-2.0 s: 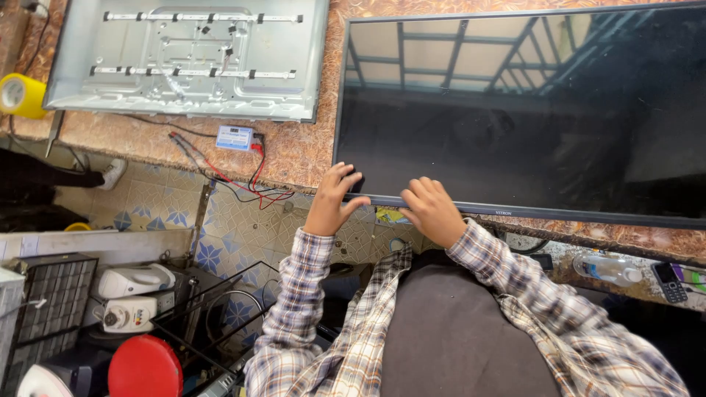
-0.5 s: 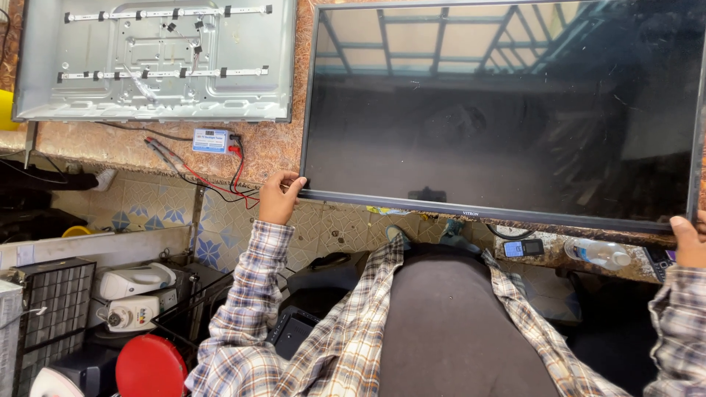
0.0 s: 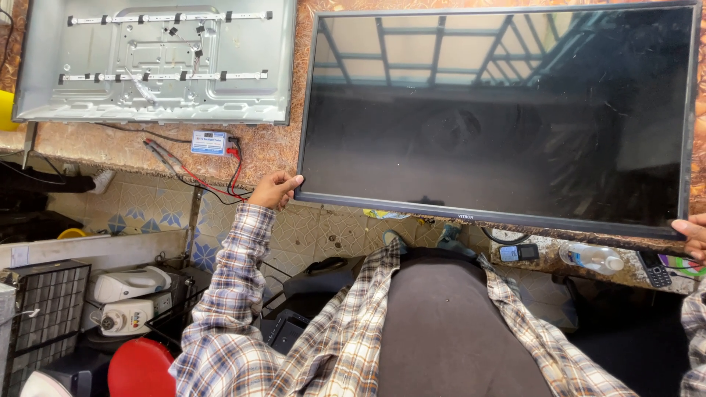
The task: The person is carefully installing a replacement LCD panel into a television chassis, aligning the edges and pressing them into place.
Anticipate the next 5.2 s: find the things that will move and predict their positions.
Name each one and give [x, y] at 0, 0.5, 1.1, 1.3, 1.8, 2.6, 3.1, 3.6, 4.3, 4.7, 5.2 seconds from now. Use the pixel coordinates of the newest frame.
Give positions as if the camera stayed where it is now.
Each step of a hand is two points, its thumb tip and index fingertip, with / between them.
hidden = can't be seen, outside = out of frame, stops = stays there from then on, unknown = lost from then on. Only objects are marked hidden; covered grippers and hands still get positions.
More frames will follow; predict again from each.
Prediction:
black-framed LCD television panel: [494, 117] [492, 119] [491, 115] [490, 119] [499, 116] [526, 141] [511, 147] [507, 148] [492, 151] [491, 149] [487, 146]
left hand: [301, 177]/[293, 186] [296, 173]/[283, 185] [439, 196]/[426, 200] [548, 261]/[541, 254] [645, 255]/[659, 241] [643, 285]/[651, 269] [649, 307]/[616, 288] [616, 253]/[618, 254] [611, 267]/[607, 264] [649, 211]/[650, 218] [608, 269]/[607, 275]

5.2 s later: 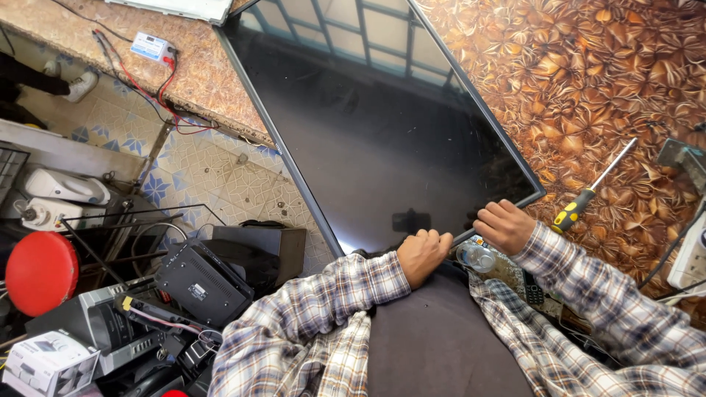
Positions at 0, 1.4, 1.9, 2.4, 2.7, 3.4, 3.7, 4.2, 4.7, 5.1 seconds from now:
black-framed LCD television panel: [371, 106] [390, 97] [380, 103] [372, 85] [369, 83] [366, 83] [369, 77] [375, 75] [373, 78] [387, 83]
left hand: [439, 241]/[437, 246] [319, 236]/[315, 239] [314, 245]/[319, 237] [294, 228]/[304, 219] [326, 235]/[337, 226] [322, 235]/[332, 226] [308, 223]/[318, 215] [320, 221]/[330, 211] [318, 222]/[329, 213] [318, 215]/[318, 214]
right hand: [476, 231]/[477, 224] [355, 256]/[356, 252] [330, 250]/[328, 244] [351, 247]/[348, 237] [338, 243]/[335, 234] [332, 243]/[332, 234] [346, 234]/[345, 222] [334, 225]/[338, 212] [331, 225]/[335, 215] [342, 225]/[342, 219]

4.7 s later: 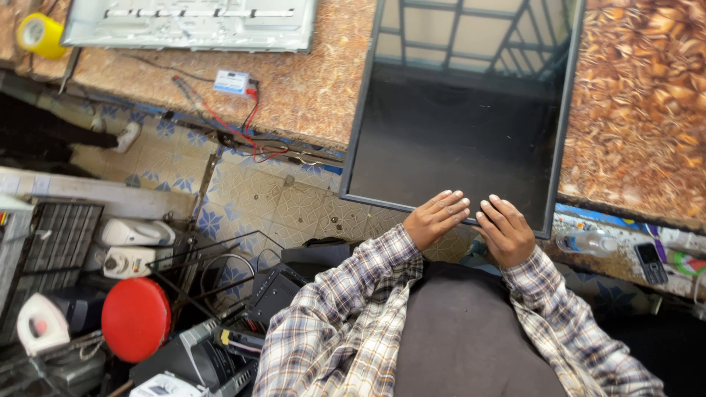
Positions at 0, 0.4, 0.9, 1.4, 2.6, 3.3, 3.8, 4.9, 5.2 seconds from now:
black-framed LCD television panel: [469, 68] [480, 72] [483, 71] [488, 67] [477, 83] [477, 83] [459, 120] [452, 110] [454, 112]
small thin precision screwdriver: hidden hidden hidden hidden [163, 21] [504, 262] [472, 251] [462, 238] [462, 230]
left hand: [463, 223]/[471, 211] [456, 215]/[455, 214] [449, 217]/[460, 206] [455, 221]/[455, 211] [167, 24]/[165, 16] [463, 264]/[466, 251] [450, 215]/[461, 206] [465, 226]/[474, 218] [465, 226]/[474, 217]
right hand: [474, 224]/[477, 213] [473, 223]/[474, 217] [473, 227]/[479, 214] [472, 227]/[476, 216] [427, 228]/[429, 230] [480, 248]/[472, 242] [469, 243]/[468, 230] [473, 227]/[469, 221] [470, 222]/[467, 217]

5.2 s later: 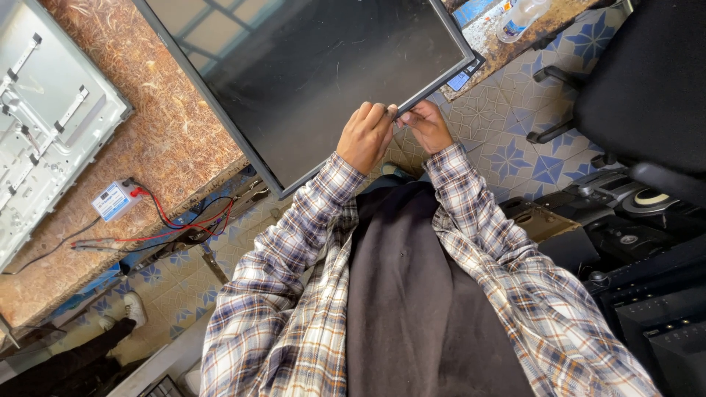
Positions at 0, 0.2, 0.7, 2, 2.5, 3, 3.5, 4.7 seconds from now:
black-framed LCD television panel: [296, 39] [290, 36] [274, 40] [271, 37] [270, 35] [261, 55] [280, 64] [288, 77]
small thin precision screwdriver: [402, 127] [405, 128] [425, 137] [437, 117] [446, 107] hidden hidden hidden
left hand: [394, 124]/[394, 109] [393, 124]/[393, 109] [377, 139]/[380, 127] [432, 110]/[435, 97] [430, 108]/[433, 96] [400, 145]/[404, 136] [438, 125]/[422, 119] [434, 124]/[424, 112]
right hand: [400, 114]/[395, 112] [400, 116]/[398, 115] [422, 116]/[419, 113] [441, 101]/[444, 100] [445, 100]/[455, 96] [446, 130]/[447, 121] [432, 121]/[426, 114] [424, 121]/[425, 115]

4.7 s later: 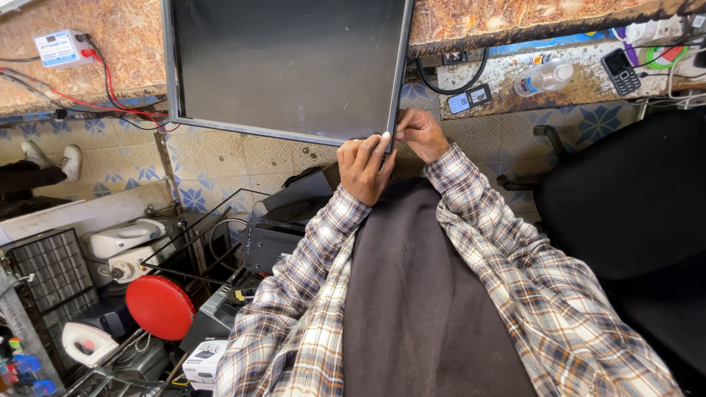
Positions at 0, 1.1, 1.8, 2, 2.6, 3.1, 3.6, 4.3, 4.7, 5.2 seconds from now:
black-framed LCD television panel: [289, 22] [282, 2] outside outside outside outside outside outside stops
small thin precision screwdriver: hidden [403, 133] [392, 119] [393, 88] [396, 156] [378, 139] [358, 136] [344, 128] [341, 133] [343, 134]
left hand: [394, 149]/[388, 136] [389, 151]/[382, 135] [365, 118]/[358, 96] [363, 123]/[358, 99] [332, 172]/[338, 154] [329, 119]/[326, 107] [330, 119]/[326, 108] [323, 128]/[319, 115] [327, 130]/[323, 117] [329, 130]/[326, 116]
right hand: [395, 135]/[399, 130] [394, 133]/[392, 127] [388, 83]/[380, 79] [380, 48]/[381, 54] [381, 114]/[388, 130] [369, 122]/[359, 106] [349, 118]/[346, 112] [336, 119]/[334, 116] stops

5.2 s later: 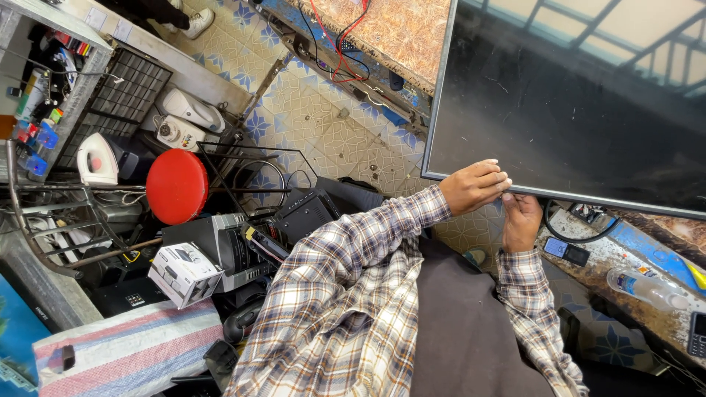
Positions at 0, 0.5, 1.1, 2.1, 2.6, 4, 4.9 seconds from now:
black-framed LCD television panel: [601, 94] [606, 94] [609, 97] [604, 97] [600, 90] [624, 98] [630, 98]
small thin precision screwdriver: [501, 203] [500, 225] [528, 221] [533, 208] [530, 209] [550, 224] [575, 231]
left hand: [504, 193]/[511, 183] [506, 197]/[512, 186] [492, 182]/[507, 173] [544, 194]/[556, 184] [547, 195]/[557, 185] [533, 188]/[546, 181] [589, 216]/[606, 211]
right hand: [505, 190]/[508, 183] [508, 198]/[508, 197] [544, 202]/[547, 196] [542, 198]/[547, 193] [544, 199]/[551, 191] [573, 209]/[579, 206] [608, 226]/[612, 218]

